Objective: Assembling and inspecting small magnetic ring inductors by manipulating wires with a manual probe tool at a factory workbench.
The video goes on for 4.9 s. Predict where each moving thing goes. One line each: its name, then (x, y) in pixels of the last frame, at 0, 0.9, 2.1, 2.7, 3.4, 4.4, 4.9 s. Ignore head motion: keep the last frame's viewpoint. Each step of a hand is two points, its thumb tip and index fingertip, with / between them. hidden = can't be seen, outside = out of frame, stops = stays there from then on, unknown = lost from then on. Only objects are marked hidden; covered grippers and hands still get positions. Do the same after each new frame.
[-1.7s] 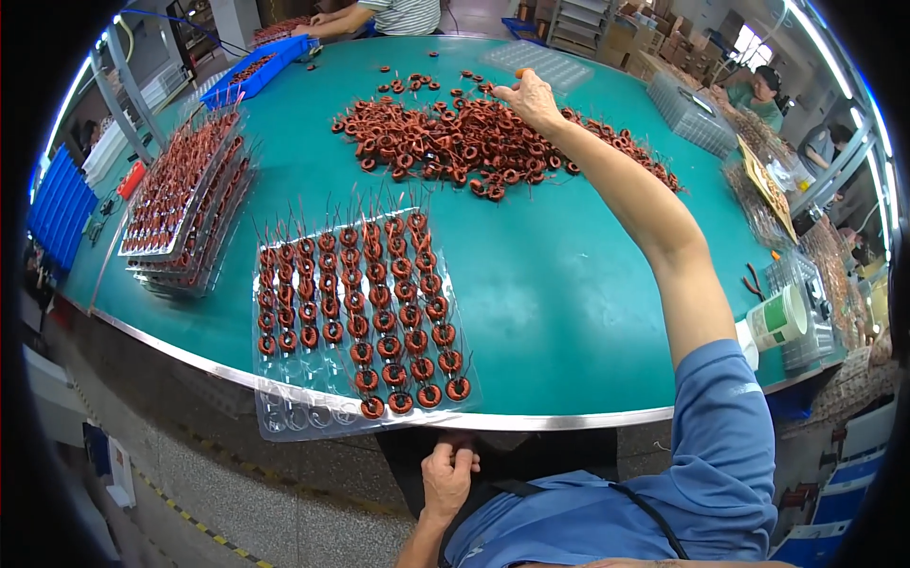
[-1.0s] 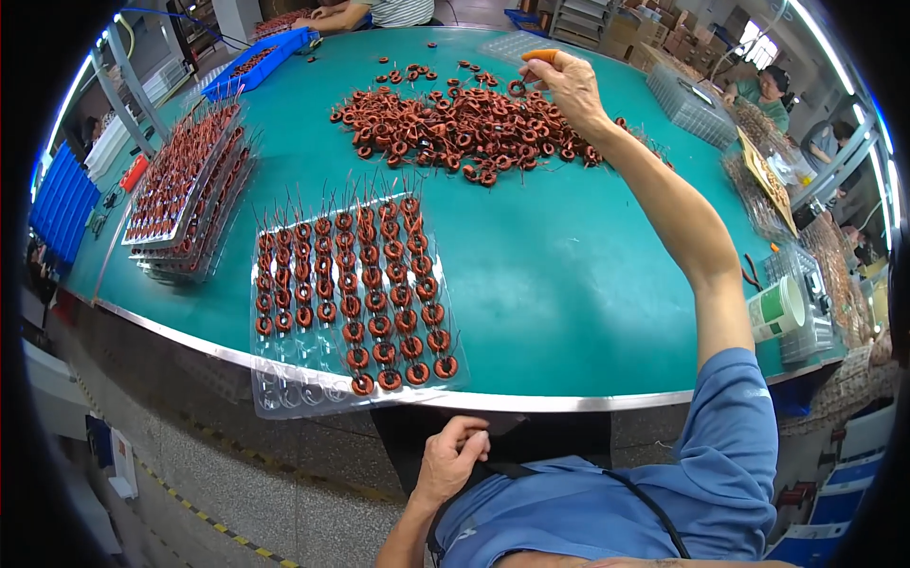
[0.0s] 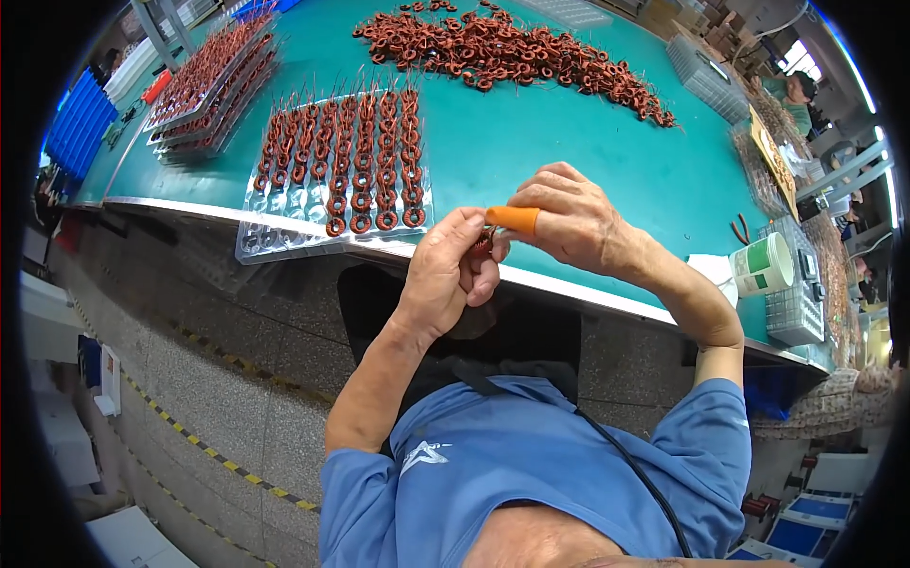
copper-wound ring inductor: (482, 243) (486, 230) (459, 235) (450, 240) (461, 267) (473, 284) (469, 268)
left hand: (471, 215)/(494, 218) (497, 234)/(492, 210) (477, 240)/(474, 216) (461, 240)/(465, 228) (482, 268)/(485, 240) (487, 280)/(491, 278) (482, 264)/(479, 255)
right hand: (516, 238)/(500, 218) (520, 256)/(524, 244) (511, 229)/(491, 228) (513, 211)/(496, 203) (509, 244)/(493, 239) (518, 252)/(500, 251) (512, 260)/(498, 267)

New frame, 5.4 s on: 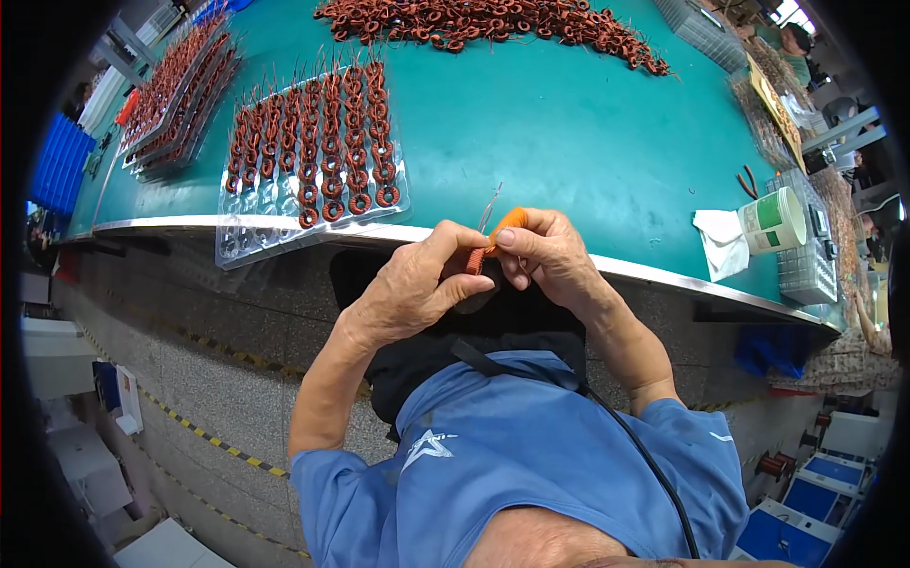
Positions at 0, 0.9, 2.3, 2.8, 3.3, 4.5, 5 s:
copper-wound ring inductor: (475, 260) (473, 249) (423, 240) (428, 247) (329, 248) (279, 180) (285, 181)
left hand: (486, 282)/(480, 242) (485, 265)/(477, 234) (436, 232)/(449, 221) (444, 251)/(444, 230) (340, 236)/(350, 228) (277, 176)/(271, 178) (258, 193)/(243, 173)
right hand: (502, 230)/(499, 247) (510, 221)/(508, 236) (521, 210)/(507, 203) (711, 493)/(721, 492) (682, 395)/(689, 360) (529, 218)/(514, 203) (507, 58)/(516, 60)

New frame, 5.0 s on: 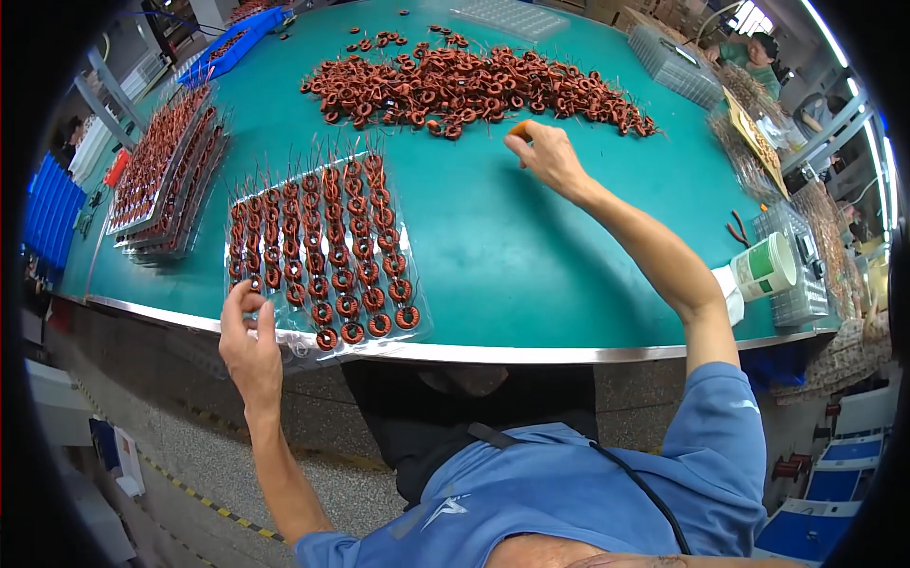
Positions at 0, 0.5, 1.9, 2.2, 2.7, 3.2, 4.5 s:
copper-wound ring inductor: hidden (514, 121) (590, 179) (593, 162) (572, 196) (509, 283) (518, 333)
copper-wound ring inductor: hidden (479, 125) (617, 219) (559, 242) stops
copper-wound ring inductor: hidden (504, 119) (584, 163) (580, 162) (587, 183) (598, 218) (598, 218)
left hand: (269, 302)/(251, 280) (278, 350)/(254, 324) (379, 362)/(371, 338) (384, 365)/(378, 341) (515, 334)/(511, 301) (521, 285)/(519, 265) (545, 334)/(534, 313)
right hand: (509, 143)/(516, 142) (504, 132)/(510, 140) (595, 163)/(597, 151) (585, 167)/(591, 145) (573, 190)/(587, 147) (547, 270)/(551, 233) (583, 319)/(588, 308)

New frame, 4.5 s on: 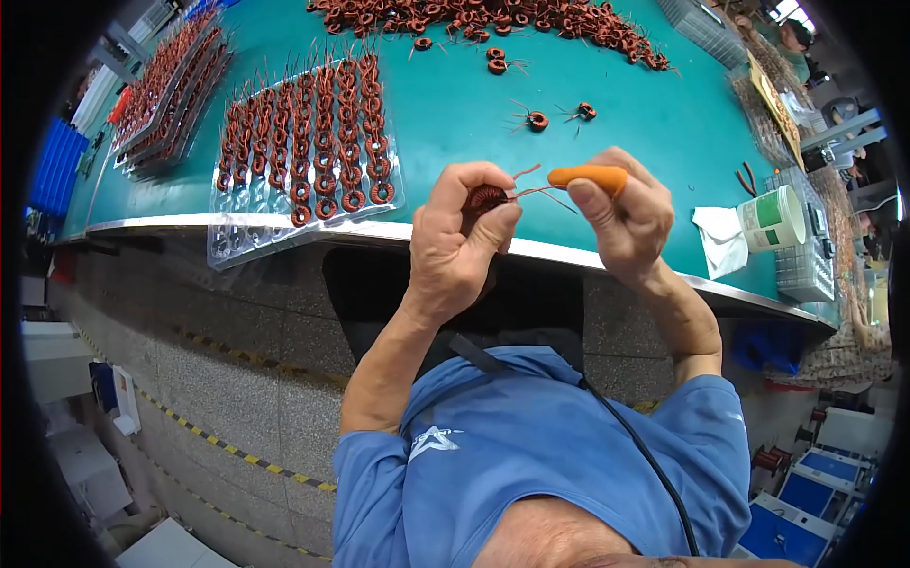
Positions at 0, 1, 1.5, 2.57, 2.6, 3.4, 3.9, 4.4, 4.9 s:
copper-wound ring inductor: (486, 200) (464, 203) (448, 214) (461, 219) (463, 217) (476, 231) (466, 237) (465, 222) (472, 235)
left hand: (516, 202)/(505, 180) (480, 208)/(479, 180) (457, 218)/(466, 200) (457, 208)/(482, 212) (460, 209)/(484, 210) (486, 246)/(489, 206) (466, 256)/(475, 235) (478, 232)/(467, 210) (477, 236)/(479, 222)
right hand: (560, 191)/(566, 182) (534, 194)/(510, 187) (537, 179)/(513, 163) (537, 190)/(513, 186) (542, 185)/(517, 182) (513, 202)/(504, 215) (492, 219)/(492, 229) (495, 200)/(490, 212) (497, 219)/(491, 214)

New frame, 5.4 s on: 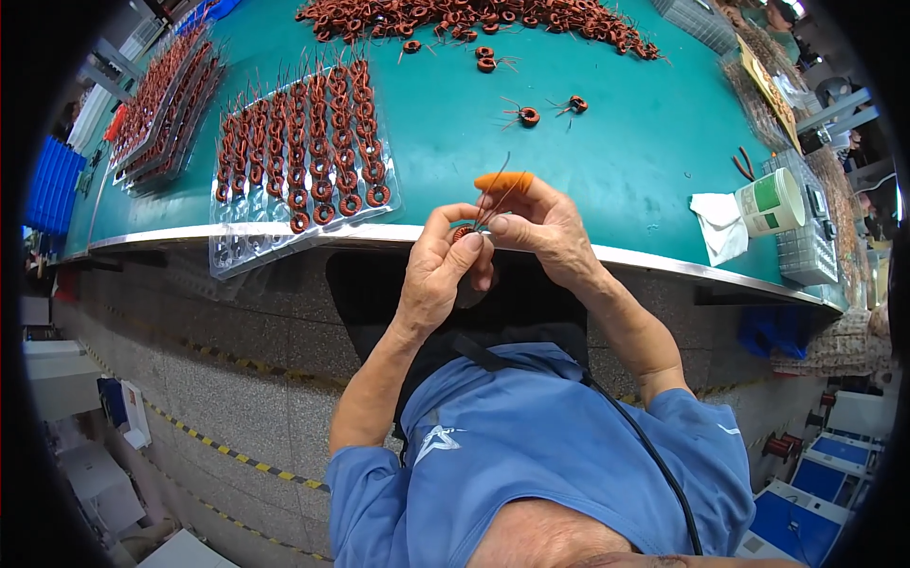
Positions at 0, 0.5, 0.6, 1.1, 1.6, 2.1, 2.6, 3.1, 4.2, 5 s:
copper-wound ring inductor: (464, 236) (365, 243) (296, 251) (275, 208) stops
copper-wound ring inductor: (529, 116) (529, 116) (529, 116) (529, 116) (529, 116) (519, 107) (475, 191) (486, 214) (440, 210) (457, 221)
left hand: (474, 232)/(480, 213) (379, 239)/(380, 222) (311, 240)/(314, 229) (271, 205)/(266, 204) (245, 211)/(243, 202) (438, 242)/(440, 233) (481, 195)/(484, 175) (484, 197)/(507, 193) (458, 214)/(455, 183) (471, 225)/(470, 203)
right hand: (499, 214)/(487, 184) (541, 185)/(532, 176) (561, 179)/(552, 170) (563, 183)/(555, 178) (551, 130)/(552, 101) (523, 118)/(517, 101) (499, 161)/(494, 142) (505, 200)/(513, 190) (500, 184)/(485, 181) (506, 188)/(494, 202)

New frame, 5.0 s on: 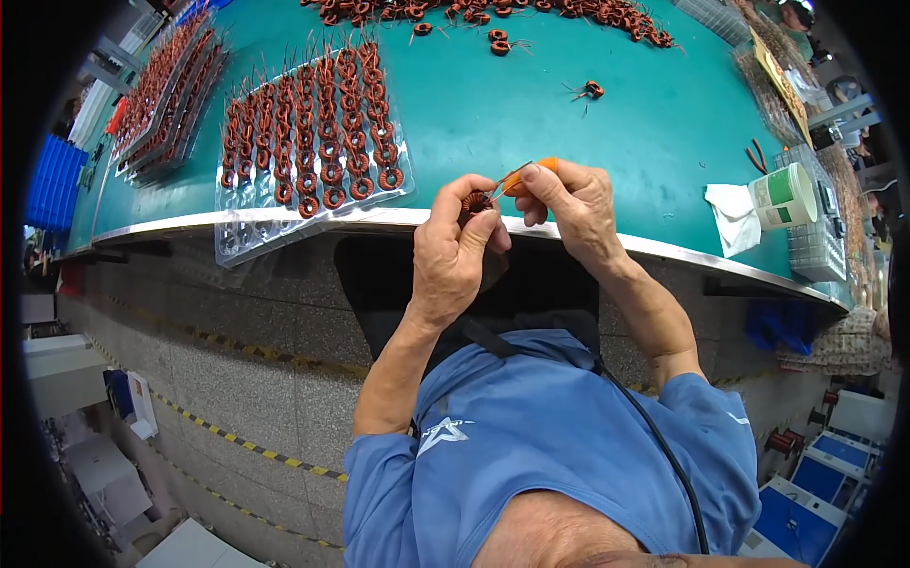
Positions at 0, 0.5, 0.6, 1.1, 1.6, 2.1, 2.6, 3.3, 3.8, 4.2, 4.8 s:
copper-wound ring inductor: (476, 206) (484, 209) (474, 212) (475, 224) (472, 223) (485, 226) (500, 218) (516, 228) (501, 211) (506, 220) (479, 215)
left hand: (490, 210)/(488, 188) (487, 212)/(495, 208) (488, 212)/(492, 203) (497, 227)/(492, 210) (483, 216)/(485, 209) (493, 219)/(498, 215) (516, 222)/(504, 201) (535, 250)/(512, 216) (507, 218)/(505, 194) (509, 223)/(513, 206) (490, 217)/(491, 189)
right hand: (526, 173)/(513, 187) (516, 186)/(503, 191) (514, 186)/(501, 191) (510, 195)/(512, 199) (504, 205)/(509, 202) (522, 201)/(512, 194) (537, 199)/(526, 208) (537, 216)/(545, 215) (532, 204)/(527, 211) (527, 208)/(523, 204) (556, 177)/(544, 181)

